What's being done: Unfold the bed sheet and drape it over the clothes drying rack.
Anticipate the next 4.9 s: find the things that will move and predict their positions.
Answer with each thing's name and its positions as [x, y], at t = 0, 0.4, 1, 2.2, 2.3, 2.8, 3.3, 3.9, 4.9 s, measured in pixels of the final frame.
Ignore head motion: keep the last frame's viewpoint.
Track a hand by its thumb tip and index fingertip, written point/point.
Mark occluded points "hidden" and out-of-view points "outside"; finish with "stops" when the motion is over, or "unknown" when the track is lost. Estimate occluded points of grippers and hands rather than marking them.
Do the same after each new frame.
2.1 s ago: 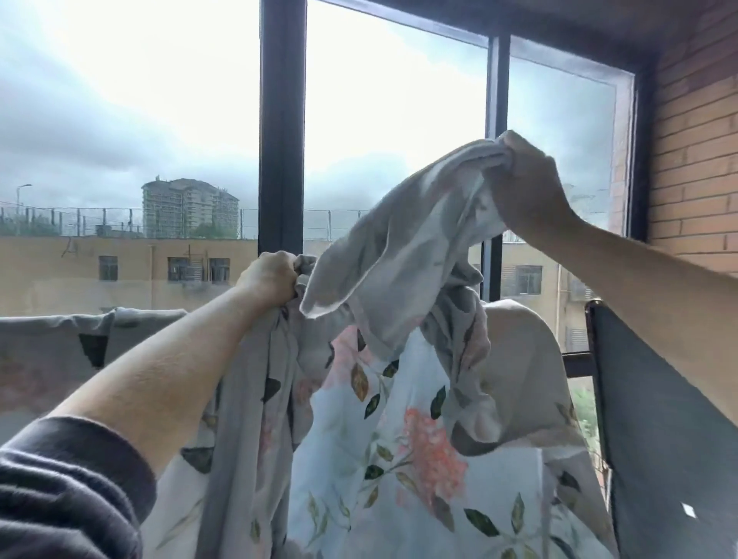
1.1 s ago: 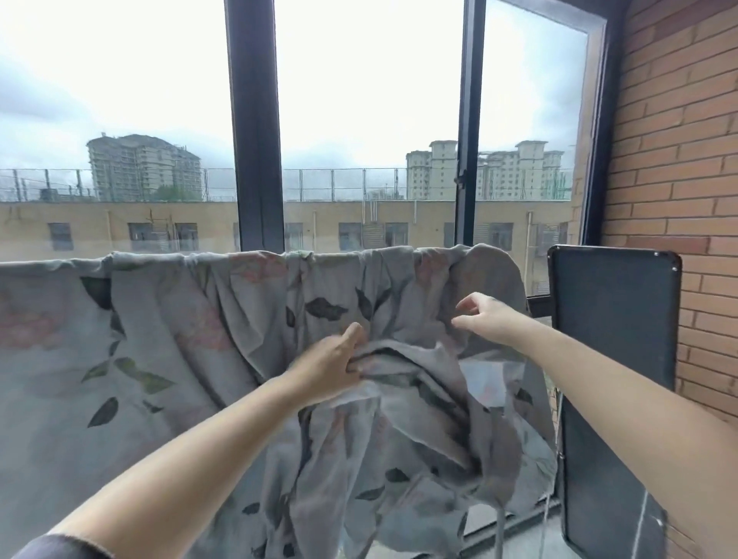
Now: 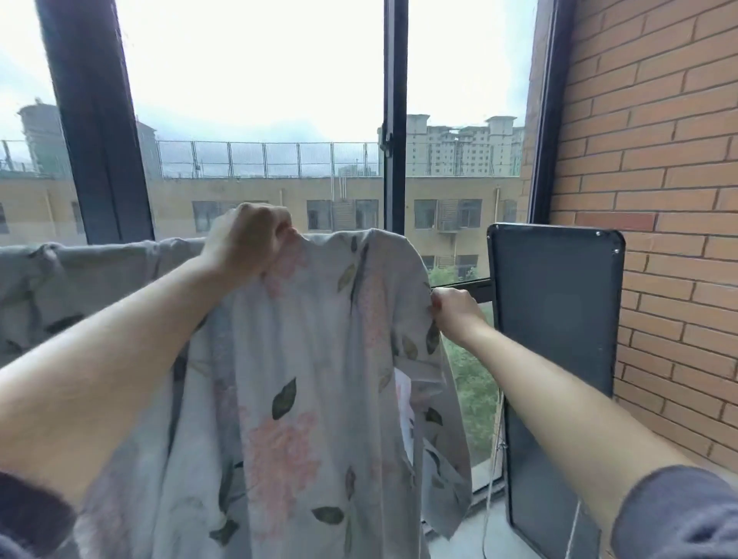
floral bed sheet: [242, 398] [268, 378] [315, 358] [322, 367] [313, 357] [266, 384] [259, 428] [234, 446] [269, 432]
left hand: [286, 225]/[283, 233] [271, 193]/[269, 205] [387, 242]/[375, 231] [315, 194]/[301, 205] [268, 170]/[254, 181] [240, 206]/[231, 232] [261, 215]/[238, 224] [260, 225]/[234, 234] [256, 223]/[248, 234]
right hand: [432, 307]/[432, 310] [449, 231]/[440, 236] [368, 199]/[357, 201] [420, 201]/[408, 210] [399, 191]/[393, 194] [366, 251]/[356, 250] [397, 316]/[401, 313] [389, 330]/[383, 318] [431, 266]/[422, 271]

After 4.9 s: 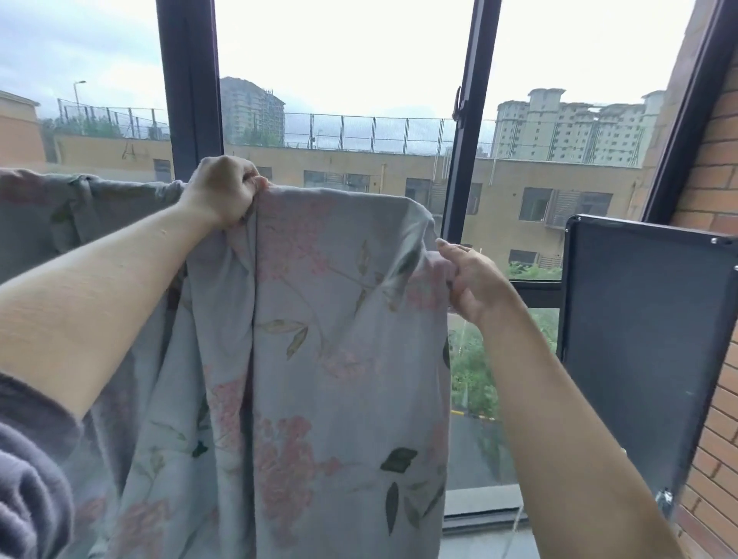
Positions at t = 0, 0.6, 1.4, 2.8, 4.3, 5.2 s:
floral bed sheet: [236, 369] [243, 366] [243, 363] [75, 349] [107, 350] [153, 343]
left hand: [262, 175]/[258, 187] [330, 189]/[316, 199] [294, 158]/[288, 167] [58, 163]/[65, 180] [178, 181]/[172, 183] [125, 157]/[123, 162]
right hand: [437, 243]/[429, 247] [420, 203]/[410, 182] [426, 211]/[412, 198] [258, 174]/[272, 211] [286, 187]/[302, 206] [386, 204]/[391, 223]

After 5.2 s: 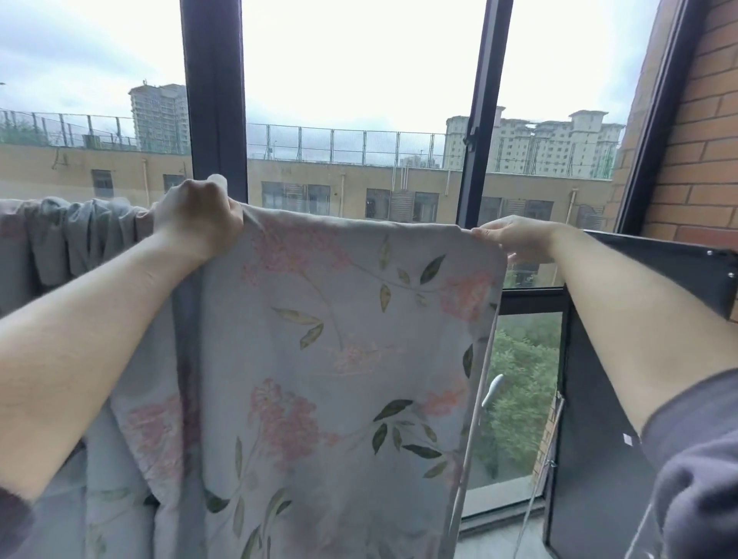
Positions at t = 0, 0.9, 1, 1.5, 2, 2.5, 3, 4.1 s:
floral bed sheet: [254, 380] [248, 421] [238, 432] [141, 454] [38, 484] [91, 408] [154, 372] [181, 309]
left hand: [223, 193]/[215, 197] [256, 217]/[243, 213] [248, 239]/[238, 208] [87, 235]/[85, 192] outside outside [73, 187]/[63, 193] [92, 102]/[92, 107]
right hand: [466, 232]/[463, 248] [425, 223]/[425, 234] [394, 237]/[397, 228] [235, 243]/[244, 210] [231, 224]/[221, 224] [274, 170]/[273, 177] [280, 211]/[272, 217] [253, 132]/[255, 139]

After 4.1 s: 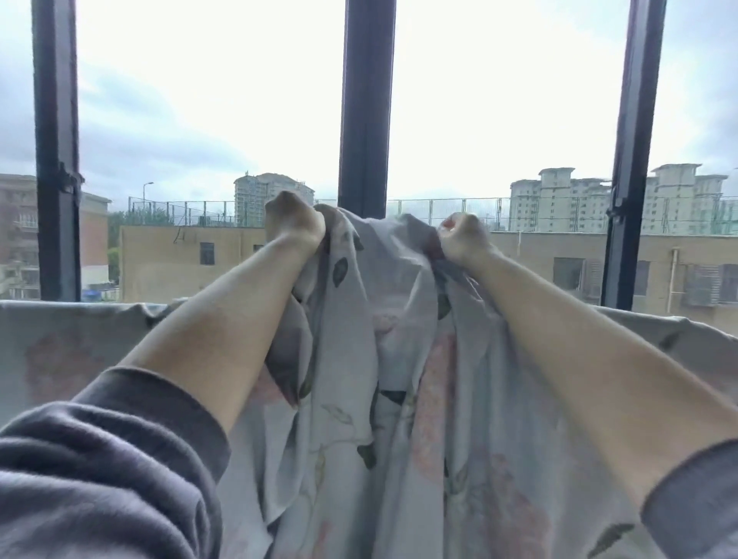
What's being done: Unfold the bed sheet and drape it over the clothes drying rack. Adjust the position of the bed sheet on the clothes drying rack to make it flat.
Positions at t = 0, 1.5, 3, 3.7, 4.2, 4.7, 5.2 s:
floral bed sheet: [363, 409] [292, 441] [257, 530] [287, 526] [309, 513] [292, 523] [229, 513]
left hand: [308, 210]/[304, 214] [80, 243]/[72, 247] [99, 316]/[115, 300] [40, 348]/[37, 324] [248, 328]/[262, 316] [174, 402]/[188, 333] outside
right hand: [442, 226]/[438, 232] [410, 244]/[408, 253] [367, 319]/[380, 310] [426, 350]/[424, 308] [477, 340]/[451, 314] [498, 432]/[483, 350] outside

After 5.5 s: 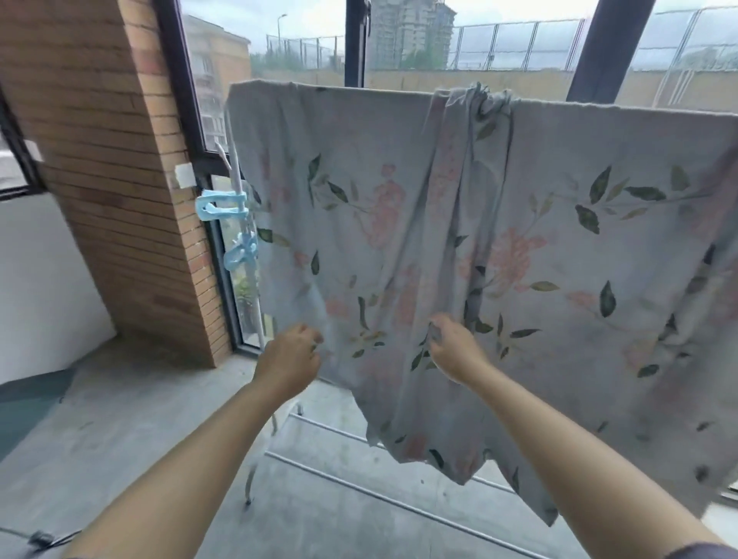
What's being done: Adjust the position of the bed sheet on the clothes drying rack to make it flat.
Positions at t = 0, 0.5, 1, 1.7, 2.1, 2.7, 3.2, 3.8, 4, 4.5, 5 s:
floral bed sheet: [473, 277] [473, 277] [473, 277] [473, 277] [473, 277] [473, 277] [182, 166] [172, 153] [167, 158] [222, 179] [281, 231]
left hand: [316, 348]/[319, 335] [238, 272]/[243, 268] [189, 163]/[196, 162] [227, 172]/[231, 175] [208, 162]/[210, 162] [149, 169]/[175, 189] [190, 126]/[201, 121] [179, 63]/[170, 63] [190, 106]/[180, 108] [237, 169]/[247, 168] [248, 230]/[266, 220]
right hand: [435, 339]/[430, 317] [316, 243]/[314, 229] [230, 153]/[235, 146] [226, 144]/[224, 153] [209, 126]/[198, 133] [167, 151]/[159, 156] [160, 94]/[179, 103] [151, 73]/[155, 80] [142, 77]/[148, 80] [162, 85]/[167, 100] [201, 149]/[214, 130]

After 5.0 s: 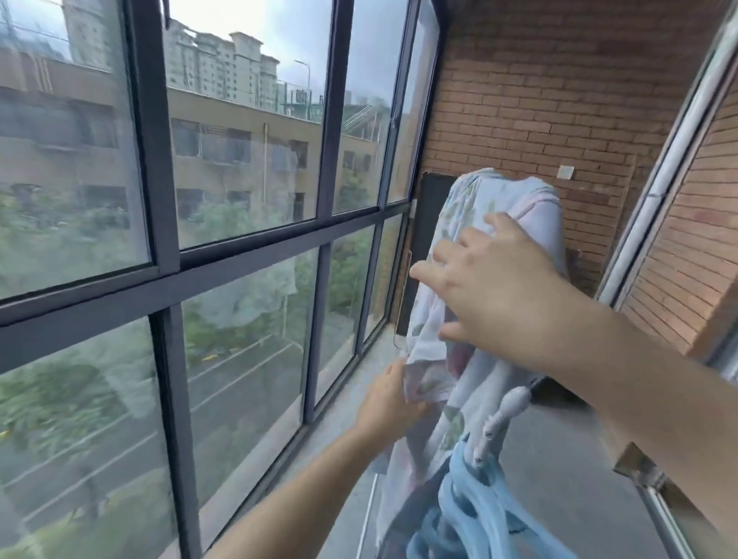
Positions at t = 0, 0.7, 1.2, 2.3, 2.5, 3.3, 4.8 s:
floral bed sheet: [473, 346] [483, 309] [475, 319] [452, 313] [453, 331] stops
left hand: [427, 397]/[420, 365] [371, 446]/[367, 446] [380, 467]/[384, 472] [391, 476]/[389, 442] [371, 464]/[367, 464] [384, 528]/[388, 512] [413, 454]/[398, 431]
right hand: [430, 326]/[425, 275] [433, 354]/[399, 343] [427, 365]/[422, 373] [387, 371]/[368, 377] [353, 391]/[338, 382] outside [505, 459]/[505, 458]

